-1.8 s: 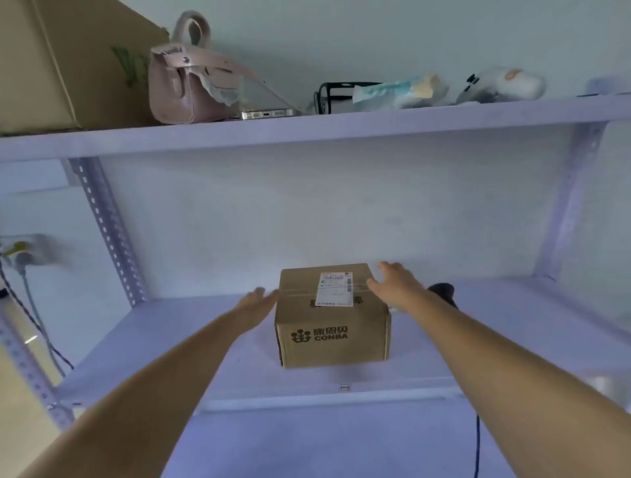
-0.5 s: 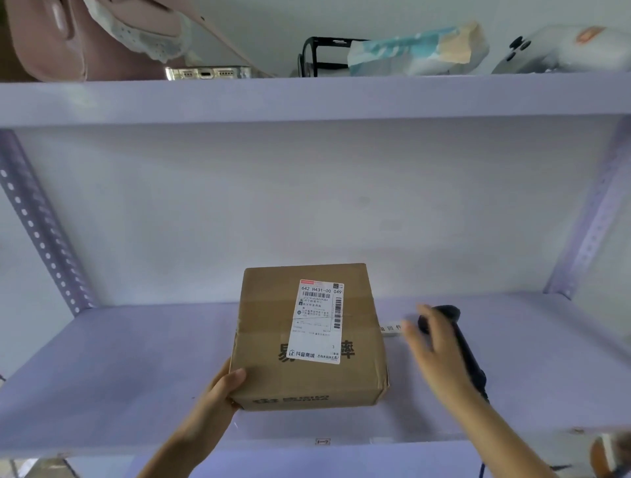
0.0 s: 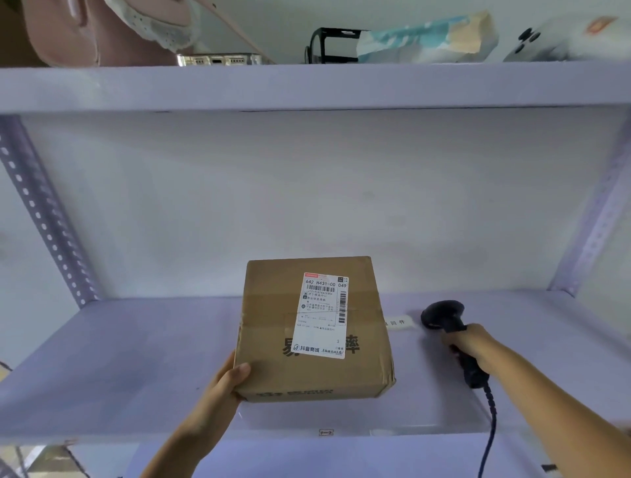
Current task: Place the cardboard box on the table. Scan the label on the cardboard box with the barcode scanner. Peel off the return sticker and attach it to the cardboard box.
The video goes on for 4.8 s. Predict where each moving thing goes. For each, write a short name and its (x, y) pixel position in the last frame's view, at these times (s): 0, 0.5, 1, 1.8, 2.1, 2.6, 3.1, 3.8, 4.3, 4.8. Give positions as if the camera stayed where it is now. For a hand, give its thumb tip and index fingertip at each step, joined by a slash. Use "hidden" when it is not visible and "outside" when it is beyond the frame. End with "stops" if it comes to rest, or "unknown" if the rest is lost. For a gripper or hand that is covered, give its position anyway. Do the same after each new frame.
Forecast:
black barcode scanner: (457, 340) (403, 292) (385, 297) (371, 300) (397, 271) (468, 327) (457, 338) (431, 314) stops
left hand: (254, 360)/(264, 340) (253, 362)/(267, 336) (254, 362)/(266, 336) (253, 364)/(266, 338) (256, 363)/(268, 337) (255, 360)/(268, 338) (254, 358)/(267, 339) (250, 355)/(266, 340) (251, 347)/(270, 343) (251, 345)/(267, 346)
right hand: (451, 350)/(452, 352) (428, 325)/(416, 314) (416, 323)/(411, 320) (415, 323)/(412, 323) (431, 300)/(422, 288) (459, 315)/(465, 326) (446, 331)/(458, 341) (416, 303)/(427, 279) (390, 322)/(381, 316) (395, 323)/(389, 325)

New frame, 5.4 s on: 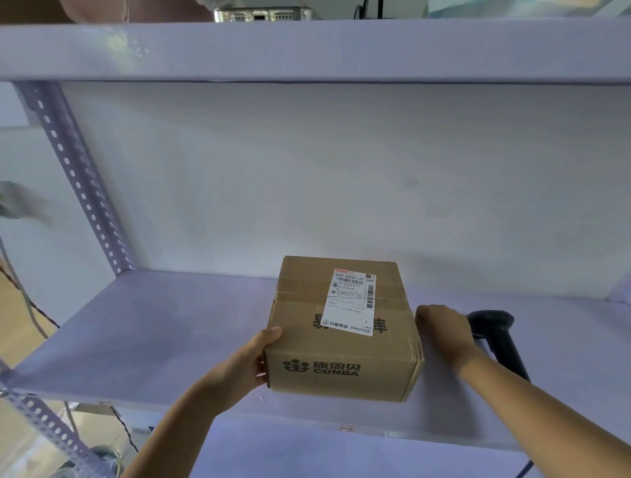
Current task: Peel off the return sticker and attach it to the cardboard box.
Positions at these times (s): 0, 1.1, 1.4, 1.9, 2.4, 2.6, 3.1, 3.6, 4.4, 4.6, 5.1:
white return sticker: hidden (427, 244) (346, 291) (341, 303) (303, 295) (303, 297) (332, 310) (332, 314) (353, 311) (351, 318) (350, 320)
white return sticker: hidden hidden hidden (341, 345) (334, 354) (341, 357) (426, 280) (424, 321) (436, 320) stops
left hand: (279, 332)/(292, 333) (263, 295)/(263, 277) (340, 292)/(349, 298) (332, 296)/(346, 312) (285, 299)/(295, 309) (286, 302)/(296, 310) (314, 312)/(323, 317) (313, 317)/(321, 323) (337, 314)/(347, 330) (331, 309)/(349, 330) (339, 329)/(350, 333)
right hand: (420, 320)/(424, 328) (427, 247)/(422, 242) (358, 282)/(352, 276) (361, 301)/(355, 300) (338, 362)/(337, 337) (355, 357)/(340, 344) (438, 273)/(431, 281) (425, 310)/(420, 315) (346, 335)/(337, 319) (354, 329)/(339, 328) (359, 323)/(352, 319)

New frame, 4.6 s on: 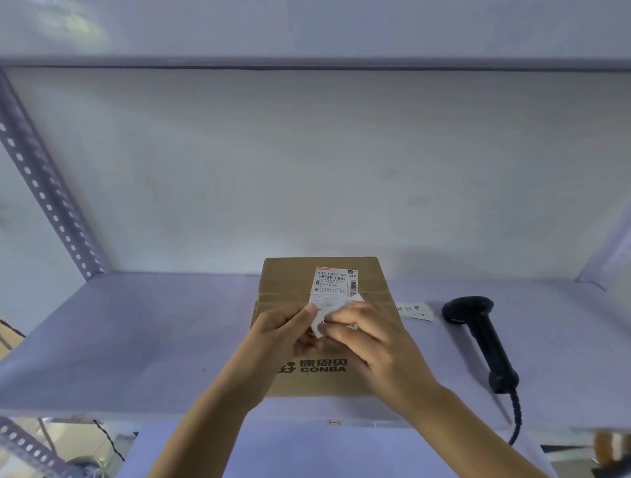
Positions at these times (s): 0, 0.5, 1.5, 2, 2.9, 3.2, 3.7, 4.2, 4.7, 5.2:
white return sticker: (335, 312) (333, 316) (323, 314) (331, 331) (335, 296) (337, 296) (345, 269) (326, 252) (318, 249) (319, 245)
left hand: (314, 305)/(334, 326) (323, 325)/(335, 328) (316, 320)/(327, 323) (325, 328)/(333, 340) (182, 374)/(181, 380) (178, 321)/(186, 323) (327, 282)/(349, 290) (299, 265)/(301, 272) (296, 257)/(298, 264) (298, 252)/(300, 258)
right hand: (338, 324)/(323, 324) (343, 318)/(336, 314) (335, 318)/(330, 311) (330, 317)/(326, 325) (368, 285)/(360, 292) (361, 282)/(358, 298) (341, 287)/(333, 287) (354, 251)/(355, 265) (340, 248)/(346, 259) (343, 235)/(342, 257)

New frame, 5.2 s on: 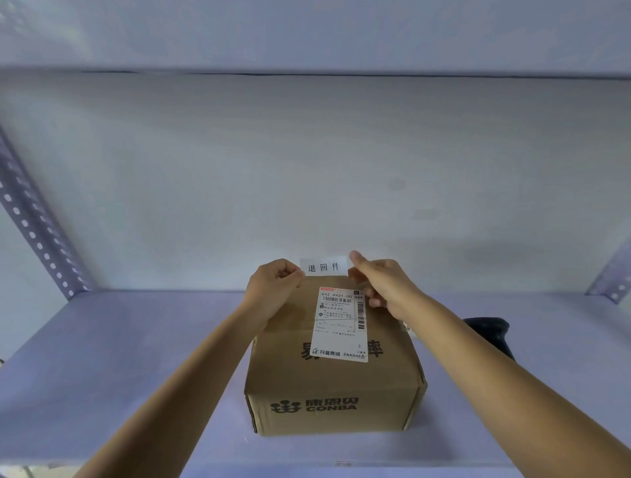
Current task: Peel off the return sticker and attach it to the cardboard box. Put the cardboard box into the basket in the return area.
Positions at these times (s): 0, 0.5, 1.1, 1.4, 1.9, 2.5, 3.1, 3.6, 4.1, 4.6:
brown cardboard box: (334, 355) (334, 355) (334, 355) (334, 355) (334, 355) (334, 355) (337, 361) (581, 452) hidden hidden
white return sticker: (323, 266) (326, 274) (325, 278) (327, 279) (326, 280) (319, 286) (331, 282) outside hidden hidden
left hand: (300, 273)/(303, 281) (310, 270)/(303, 283) (307, 277)/(302, 283) (304, 274)/(295, 284) (312, 283)/(316, 276) (297, 400)/(272, 305) (306, 419)/(279, 331) outside/(449, 361) unknown
right hand: (348, 254)/(347, 277) (342, 271)/(348, 282) (344, 273)/(351, 283) (346, 273)/(353, 279) (346, 287)/(333, 274) (371, 398)/(387, 315) (363, 428)/(408, 324) outside unknown

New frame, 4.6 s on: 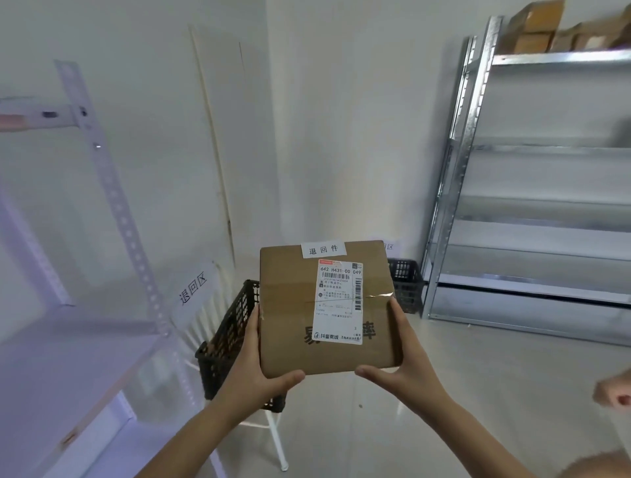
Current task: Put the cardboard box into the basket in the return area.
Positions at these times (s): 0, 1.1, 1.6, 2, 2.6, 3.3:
brown cardboard box: (328, 309) (316, 247) (292, 242) (275, 240) (260, 247) (258, 261)
white return sticker: (323, 249) (314, 206) (287, 203) (268, 203) (250, 211) (243, 232)
left hand: (304, 372)/(256, 298) (310, 277)/(276, 242) (288, 265)/(254, 238) (275, 259)/(239, 238) (268, 265)/(234, 245) (281, 270)/(244, 268)
right hand: (353, 370)/(390, 294) (334, 273)/(352, 235) (309, 262)/(322, 228) (294, 258)/(303, 225) (283, 258)/(284, 229) (286, 257)/(269, 237)

